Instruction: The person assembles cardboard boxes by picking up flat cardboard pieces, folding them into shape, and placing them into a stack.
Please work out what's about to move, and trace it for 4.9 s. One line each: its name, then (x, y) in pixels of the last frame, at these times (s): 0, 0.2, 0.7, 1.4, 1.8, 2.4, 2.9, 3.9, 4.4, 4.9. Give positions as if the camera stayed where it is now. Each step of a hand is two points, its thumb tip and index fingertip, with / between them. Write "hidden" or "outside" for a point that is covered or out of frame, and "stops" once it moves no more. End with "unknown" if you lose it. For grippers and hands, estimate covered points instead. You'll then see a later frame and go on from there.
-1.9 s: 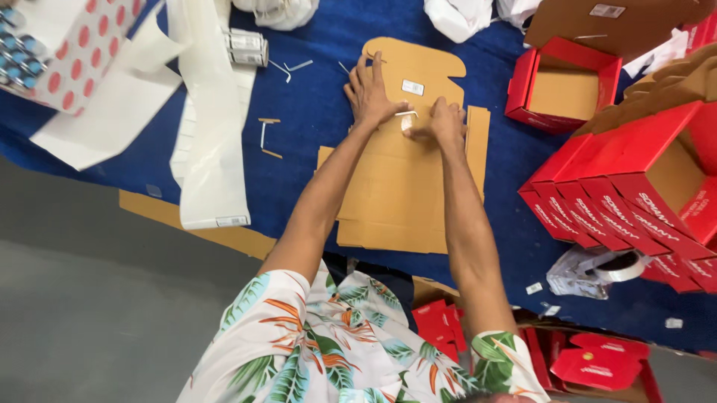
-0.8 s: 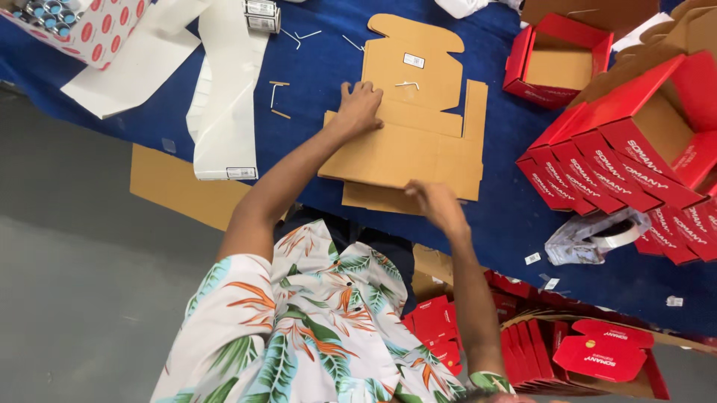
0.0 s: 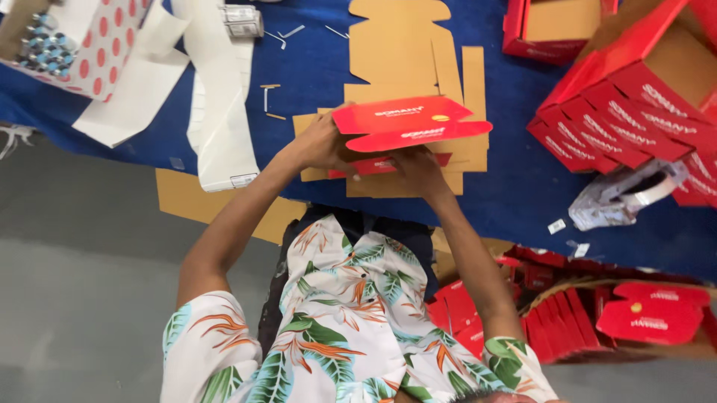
red and brown cardboard box: (398, 134) (389, 132) (392, 123) (392, 119) (392, 116) (384, 125) (384, 115) (382, 116) (385, 119) (388, 117)
left hand: (353, 177)/(362, 117) (354, 177)/(353, 100) (358, 176)/(356, 99) (366, 174)/(356, 99) (369, 174)/(354, 100) (373, 180)/(357, 96) (378, 176)/(358, 93) (381, 174)/(358, 96) (395, 167)/(366, 97) (401, 166)/(368, 99)
right hand: (391, 164)/(388, 153) (420, 161)/(412, 152) (446, 117)/(449, 104) (463, 100)/(479, 88) (436, 76)/(446, 71) (405, 138)/(412, 112) (404, 138)/(416, 76) (406, 130)/(415, 84) (404, 124)/(409, 108) (419, 121)/(421, 101)

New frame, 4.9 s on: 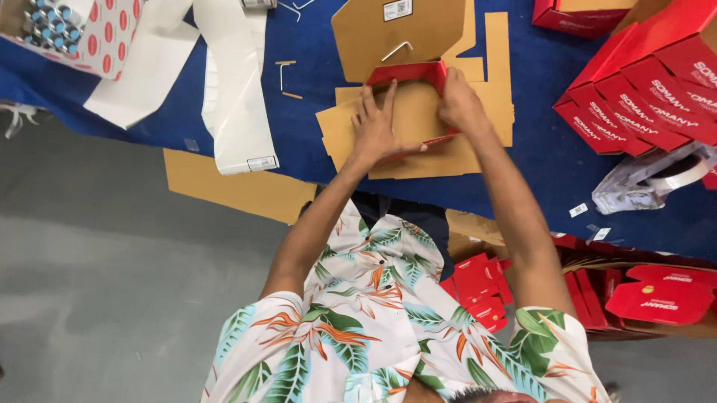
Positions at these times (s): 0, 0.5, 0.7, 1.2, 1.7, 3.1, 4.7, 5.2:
red and brown cardboard box: (409, 98) (409, 99) (409, 97) (419, 95) (418, 94) (422, 89) outside outside
left hand: (424, 152)/(391, 80) (407, 124)/(378, 87) (380, 98)/(374, 97) (367, 102)/(375, 95) (352, 117)/(344, 93) (388, 82)/(384, 71) outside outside
right hand: (442, 103)/(445, 81) (448, 106)/(456, 83) (441, 92)/(452, 87) (379, 146)/(388, 143) (385, 137)/(377, 95) (446, 125)/(456, 117) outside unknown

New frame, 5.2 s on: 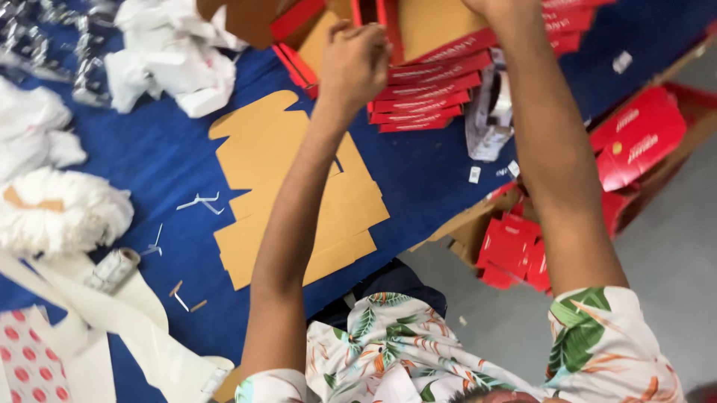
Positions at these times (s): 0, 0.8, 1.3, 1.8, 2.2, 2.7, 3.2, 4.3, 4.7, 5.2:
red and brown cardboard box: (431, 22) (353, 60) (309, 82) stops
white label backing strip: (123, 325) (123, 325) (157, 345) (136, 350) (136, 348) (124, 378) stops
small white barcode label: (213, 381) (221, 375) (226, 372) (188, 368) (179, 386) (242, 184) (237, 161) stops
small metal hex key: (204, 201) (204, 201) (204, 201) (204, 201) (204, 201) (204, 201) (204, 201) (204, 201) (204, 201) (194, 230)
left hand: (384, 50)/(382, 41) outside outside outside outside (187, 338)/(151, 343) (207, 279)/(182, 276) (206, 285)/(185, 281) (184, 265)/(168, 247) (170, 260)/(171, 253)

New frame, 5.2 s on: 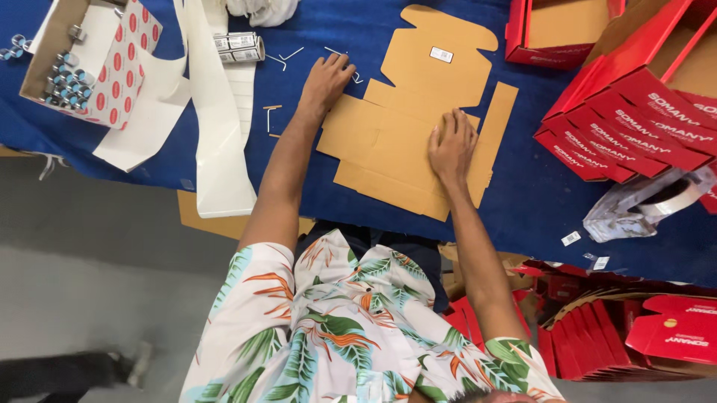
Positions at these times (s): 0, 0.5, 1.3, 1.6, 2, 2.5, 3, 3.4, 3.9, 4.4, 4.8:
small metal hex key: (354, 74) (354, 76) (423, 80) (422, 74) stops
piece of clear tape: hidden hidden hidden hidden hidden hidden (598, 227) (607, 218) (491, 120) (405, 43) (409, 45)
left hand: (344, 75)/(349, 71) (347, 72)/(346, 70) (427, 75)/(431, 46) (426, 118)/(426, 93) (435, 116)/(429, 95) (433, 117)/(426, 98) (432, 116)/(426, 96) (439, 115)/(433, 95) (492, 111)/(488, 108) (408, 36)/(404, 33) (410, 34)/(396, 1)
right hand: (437, 129)/(447, 114) (436, 130)/(447, 114) (435, 130)/(446, 114) (462, 139)/(474, 124) (685, 214)/(686, 218) (669, 217)/(663, 215) (626, 231)/(621, 231) (606, 225)/(589, 221) (489, 126)/(479, 129) (407, 51)/(426, 53) (408, 55)/(428, 57)

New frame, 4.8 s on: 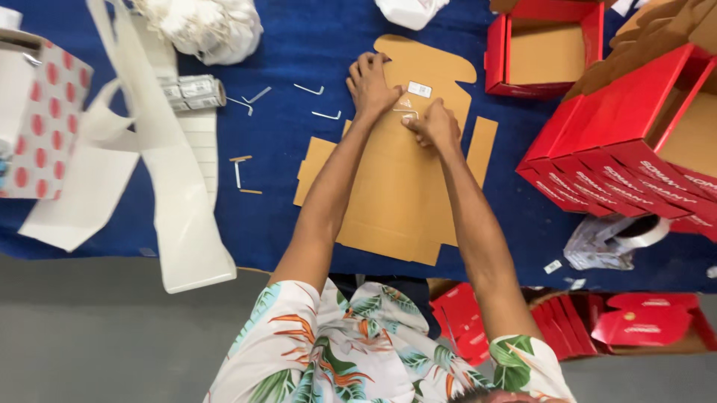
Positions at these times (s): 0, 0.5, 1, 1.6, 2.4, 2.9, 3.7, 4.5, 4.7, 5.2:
red and brown cardboard box: (398, 168) (398, 168) (380, 178) (368, 163) (402, 169) (398, 166) (405, 165) (403, 152) (418, 158) (370, 153)
small white barcode label: (419, 90) (419, 90) (408, 102) (380, 85) (409, 99) (427, 108) (428, 106) (424, 86) (449, 91) (377, 82)
small metal hex key: (406, 111) (406, 111) (396, 125) (373, 114) (390, 126) (401, 133) (404, 128) (401, 119) (424, 123) (364, 112)
piece of clear tape: (406, 110) (408, 125) (434, 160) (410, 148) hidden hidden hidden hidden hidden hidden
left hand: (404, 92)/(388, 56) (406, 101)/(392, 69) (386, 182)/(375, 154) (363, 178)/(364, 169) (344, 259)/(346, 196) (351, 249)/(351, 186) (360, 248)/(352, 181) (368, 244)/(359, 171) (372, 241)/(371, 168) (346, 230)/(328, 156)
right hand: (405, 122)/(427, 123) (398, 161)/(426, 133) (406, 294)/(443, 245) (425, 264)/(420, 254) (421, 238)/(413, 231) (437, 188)/(428, 182) (464, 166)/(478, 127) (402, 211)/(420, 182) (423, 216)/(430, 183) (404, 166)/(424, 107)

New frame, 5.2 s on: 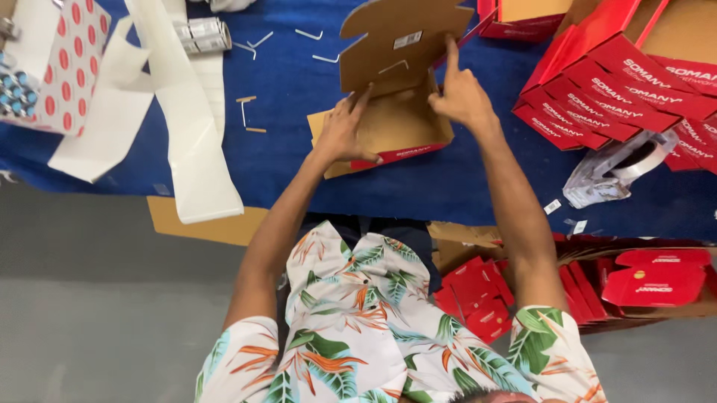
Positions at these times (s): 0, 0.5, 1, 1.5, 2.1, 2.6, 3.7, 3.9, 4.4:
red and brown cardboard box: (398, 106) (400, 105) (390, 105) (389, 106) (392, 101) (393, 97) (408, 94) (415, 90) (427, 98)
small white barcode label: (408, 39) (412, 40) (413, 47) (399, 29) (403, 39) (407, 38) (420, 27) (425, 28) (441, 34)
small metal hex key: (394, 66) (398, 64) (397, 70) (388, 57) (390, 62) (392, 60) (405, 52) (409, 52) (425, 58)
left hand: (377, 162)/(365, 87) (380, 162)/(370, 84) (380, 160)/(369, 84) (376, 163)/(366, 76) (379, 155)/(364, 82) (354, 95)/(352, 91) (362, 110)/(331, 86) (360, 107)/(332, 92) (387, 88)/(385, 87)
right hand: (436, 98)/(459, 37) (438, 104)/(456, 74) (421, 104)/(429, 85) (412, 113)/(431, 98) (431, 101)/(438, 88) (428, 116)/(434, 92) (376, 128)/(363, 93) (381, 127)/(375, 93) (383, 103)/(385, 87)

